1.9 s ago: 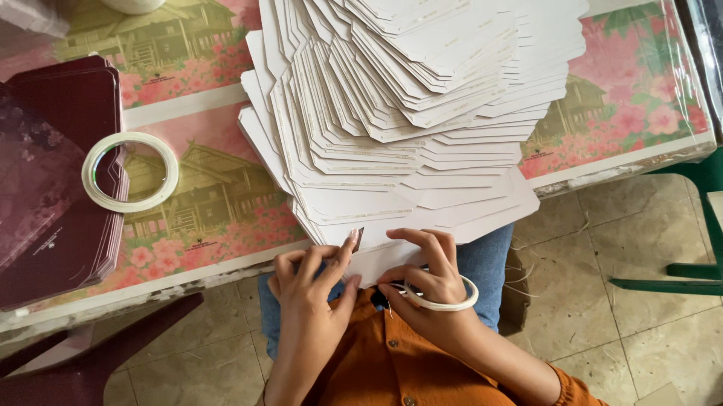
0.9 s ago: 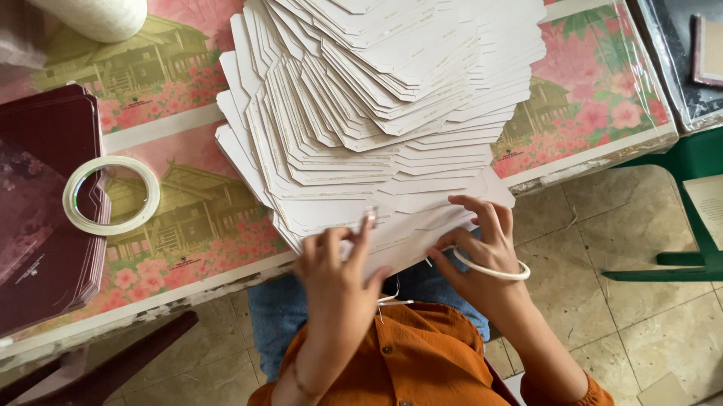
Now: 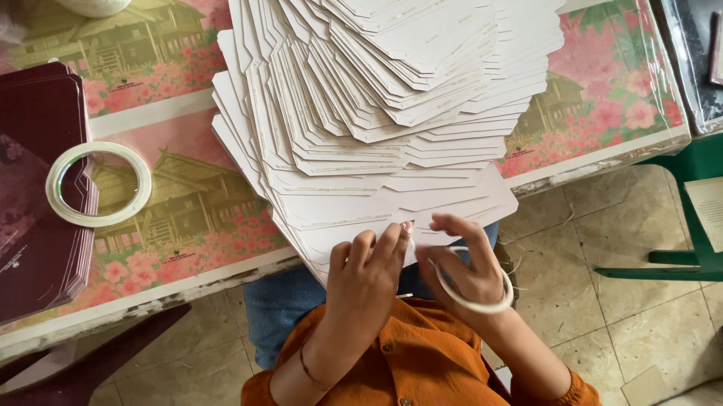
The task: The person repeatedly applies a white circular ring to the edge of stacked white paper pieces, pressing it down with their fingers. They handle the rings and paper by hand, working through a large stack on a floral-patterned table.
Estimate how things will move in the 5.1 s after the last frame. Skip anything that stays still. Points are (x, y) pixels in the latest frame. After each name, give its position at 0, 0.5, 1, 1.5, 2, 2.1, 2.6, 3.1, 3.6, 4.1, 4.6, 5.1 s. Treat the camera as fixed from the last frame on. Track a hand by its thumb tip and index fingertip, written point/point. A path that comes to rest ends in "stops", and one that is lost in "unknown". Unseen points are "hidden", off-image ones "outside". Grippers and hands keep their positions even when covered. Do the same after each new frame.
thin white tape roll: (473, 281) (416, 290) (472, 274) (485, 252) (475, 239) (470, 241) (463, 276) (475, 289) (424, 295) (493, 271) (489, 266) (485, 245)
white die-cut paper sheets: (395, 229) (396, 233) (395, 232) (399, 221) (390, 196) (388, 198) (397, 226) (397, 226) (401, 233) (399, 233) (400, 222) (394, 196)
left hand: (394, 250)/(409, 225) (329, 265)/(319, 221) (337, 266)/(323, 216) (387, 248)/(376, 204) (348, 204)/(370, 172) (348, 239)/(377, 201) (390, 247)/(394, 223) (376, 250)/(395, 233) (339, 283)/(335, 237) (350, 286)/(339, 238) (378, 271)/(371, 226) (344, 204)/(367, 176)
right hand: (424, 252)/(423, 251) (348, 275)/(349, 276) (406, 259)/(417, 259) (418, 234)/(438, 234) (415, 216)/(426, 216) (419, 219)/(424, 217) (417, 242)/(413, 237) (426, 254)/(424, 251) (360, 284)/(367, 285) (428, 266)/(437, 259) (435, 246)/(445, 247) (423, 221)/(435, 221)

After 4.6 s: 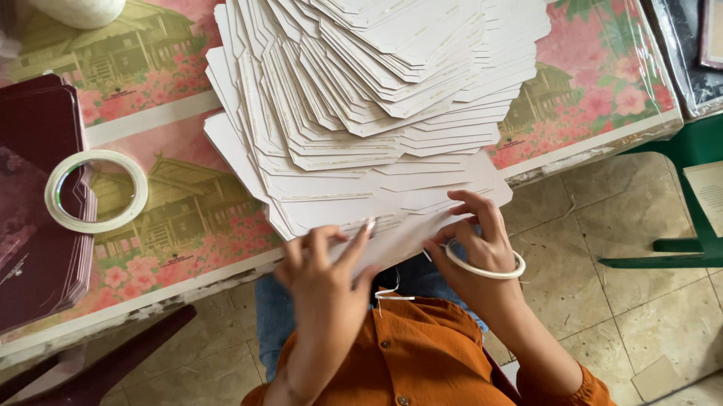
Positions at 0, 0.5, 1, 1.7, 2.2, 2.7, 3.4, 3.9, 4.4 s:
thin white tape roll: (485, 258) (478, 237) (458, 266) (412, 293) (486, 253) (490, 252) (466, 276) (410, 292) (492, 255)
white die-cut paper sheets: (395, 218) (388, 192) (393, 218) (393, 226) (393, 223) (391, 202) (391, 220) (393, 227) (393, 226)
left hand: (376, 267)/(367, 222) (339, 202)/(360, 173) (379, 247)/(398, 216) (350, 279)/(330, 231) (346, 280)/(343, 231) (371, 225)/(392, 195) (374, 246)/(394, 213) (342, 280)/(333, 236) (344, 283)/(337, 236)
right hand: (430, 240)/(441, 241) (417, 215)/(428, 215) (413, 238)/(413, 235) (357, 284)/(356, 278) (426, 241)/(437, 242) (426, 224)/(435, 224) (416, 250)/(412, 247) (352, 280)/(357, 277) (431, 245)/(441, 245)

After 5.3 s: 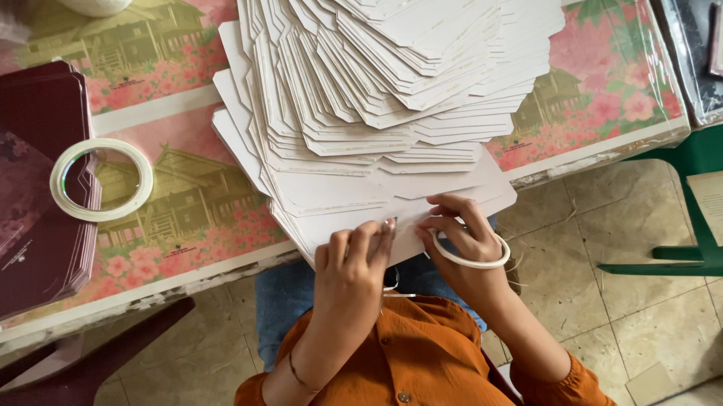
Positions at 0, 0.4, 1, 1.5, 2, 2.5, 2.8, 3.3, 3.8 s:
thin white tape roll: (471, 248) (463, 273) (415, 290) (502, 235) (514, 244) (467, 246) (457, 274) (409, 274) (496, 241)
white die-cut paper sheets: (393, 214) (396, 225) (394, 229) (399, 223) (403, 218) (395, 219) (393, 225) stops
left hand: (377, 253)/(392, 222) (346, 241)/(379, 209) (347, 278)/(340, 230) (361, 273)/(354, 221) (367, 236)/(393, 200) (370, 253)/(401, 222) (337, 246)/(372, 214) (346, 276)/(336, 229) (348, 280)/(348, 232)
right hand: (424, 227)/(425, 224) (408, 261)/(406, 249) (356, 292)/(363, 249) (434, 244)/(454, 241) (442, 234)/(460, 232) (422, 233)/(422, 225) (407, 269)/(407, 259) (361, 275)/(366, 275) (435, 241)/(444, 239)

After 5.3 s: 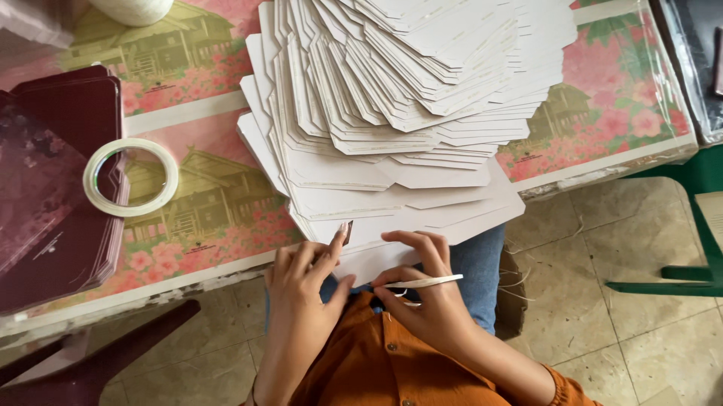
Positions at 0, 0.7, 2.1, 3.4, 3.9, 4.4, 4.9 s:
thin white tape roll: (423, 282) (497, 250) (484, 247) (499, 252) (506, 252) (473, 246) (429, 268)
white die-cut paper sheets: (407, 231) (408, 229) (407, 228) (407, 231) (411, 217) (406, 227) (407, 232)
left hand: (351, 278)/(347, 230) (354, 284)/(352, 234) (402, 253)/(420, 226) (352, 281)/(354, 236) (367, 227)/(400, 187) (383, 253)/(408, 223) (355, 277)/(341, 218)
right hand: (377, 286)/(376, 285) (445, 250)/(452, 248) (432, 240)/(437, 235) (444, 247)/(451, 247) (445, 239)/(454, 233) (425, 237)/(428, 233) (378, 278)/(383, 277)

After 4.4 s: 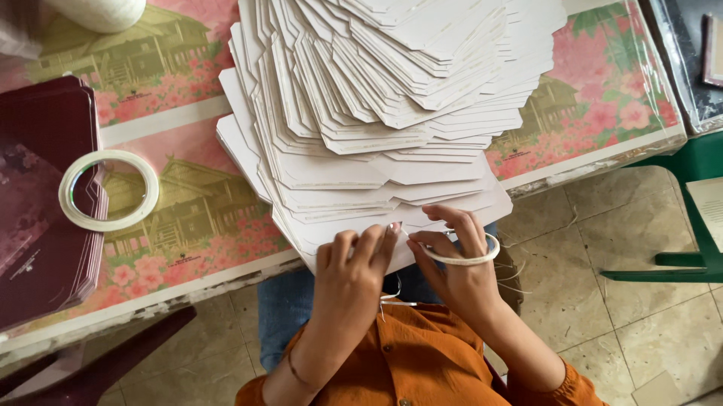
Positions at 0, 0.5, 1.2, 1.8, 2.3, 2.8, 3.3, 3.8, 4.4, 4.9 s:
thin white tape roll: (461, 248) (416, 272) (464, 257) (474, 241) (489, 236) (461, 244) (410, 282) (444, 282) (479, 242) (468, 215)
white die-cut paper sheets: (394, 229) (394, 235) (395, 235) (397, 231) (396, 215) (394, 229) (394, 236) (394, 235) (398, 230) (393, 209)
left hand: (372, 256)/(396, 225) (344, 282)/(326, 224) (344, 286)/(328, 231) (347, 283)/(339, 234) (370, 221)/(392, 192) (387, 252)/(404, 225) (336, 285)/(331, 237) (344, 286)/(334, 233) (396, 262)/(389, 211) (348, 217)/(382, 181)
right hand: (413, 240)/(415, 236) (366, 284)/(371, 283) (415, 263)/(418, 260) (426, 251)/(432, 251) (431, 231)/(436, 225) (417, 241)/(418, 237) (363, 288)/(366, 288) (383, 312)/(394, 245) (426, 250)/(438, 248) (420, 225)/(423, 213)

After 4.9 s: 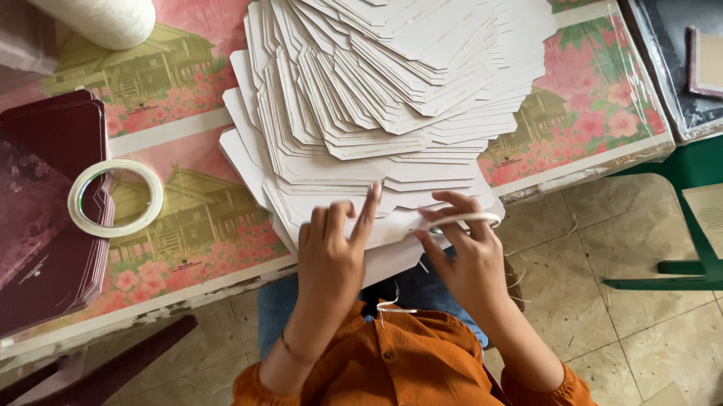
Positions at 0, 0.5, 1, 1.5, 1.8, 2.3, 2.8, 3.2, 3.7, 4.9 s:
thin white tape roll: (462, 221) (460, 280) (397, 281) (484, 254) (473, 255) (467, 236) (464, 276) (397, 274) (485, 248) (473, 239)
white die-cut paper sheets: (390, 215) (390, 235) (391, 242) (393, 240) (393, 235) (391, 216) (390, 235) (390, 238) (391, 241) (394, 235)
left hand: (346, 223)/(379, 188) (358, 258)/(391, 227) (338, 287)/(325, 240) (342, 291)/(333, 245) (388, 268)/(381, 222) (347, 225)/(375, 194) (373, 254)/(389, 227) (329, 285)/(327, 239) (342, 288)/(332, 239) (394, 261)/(390, 213)
right hand: (416, 231)/(419, 219) (412, 270)/(413, 268) (352, 284)/(357, 285) (427, 260)/(433, 258) (419, 254)/(432, 254) (419, 231)/(422, 228) (412, 271)/(412, 268) (350, 281)/(356, 280) (429, 251)/(434, 249) (424, 251)/(434, 248)

